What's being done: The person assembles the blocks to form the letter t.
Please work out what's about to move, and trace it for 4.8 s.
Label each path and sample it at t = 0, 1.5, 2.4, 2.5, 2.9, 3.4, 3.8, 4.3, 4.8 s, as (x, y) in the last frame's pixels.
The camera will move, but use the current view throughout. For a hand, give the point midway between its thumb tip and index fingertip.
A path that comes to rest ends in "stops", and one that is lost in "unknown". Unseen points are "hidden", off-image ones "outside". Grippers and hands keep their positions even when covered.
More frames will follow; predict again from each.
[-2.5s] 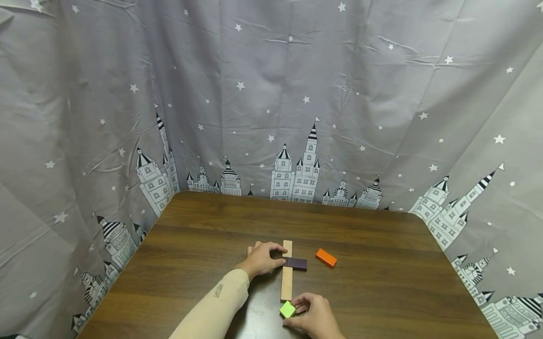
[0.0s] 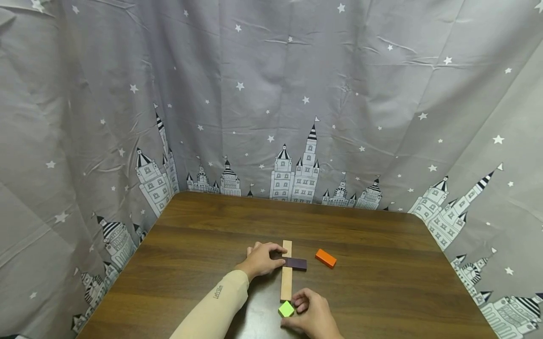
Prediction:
right hand: (277, 310) (305, 261) (313, 253) (313, 253) (317, 255) (316, 259) (315, 260) (315, 260) (316, 266)

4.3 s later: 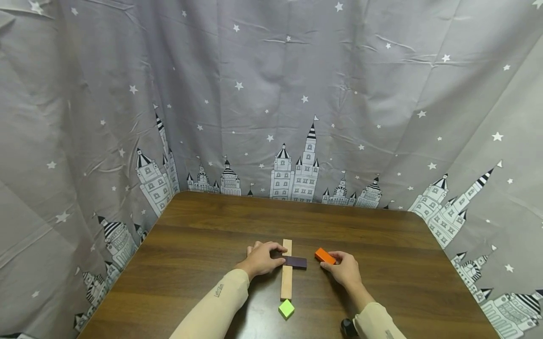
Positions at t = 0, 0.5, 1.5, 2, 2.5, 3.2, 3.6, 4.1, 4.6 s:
orange rectangular block: (325, 257) (326, 264) (317, 292) (311, 303) (308, 310) stops
right hand: (315, 259) (316, 265) (306, 295) (300, 305) (297, 312) stops

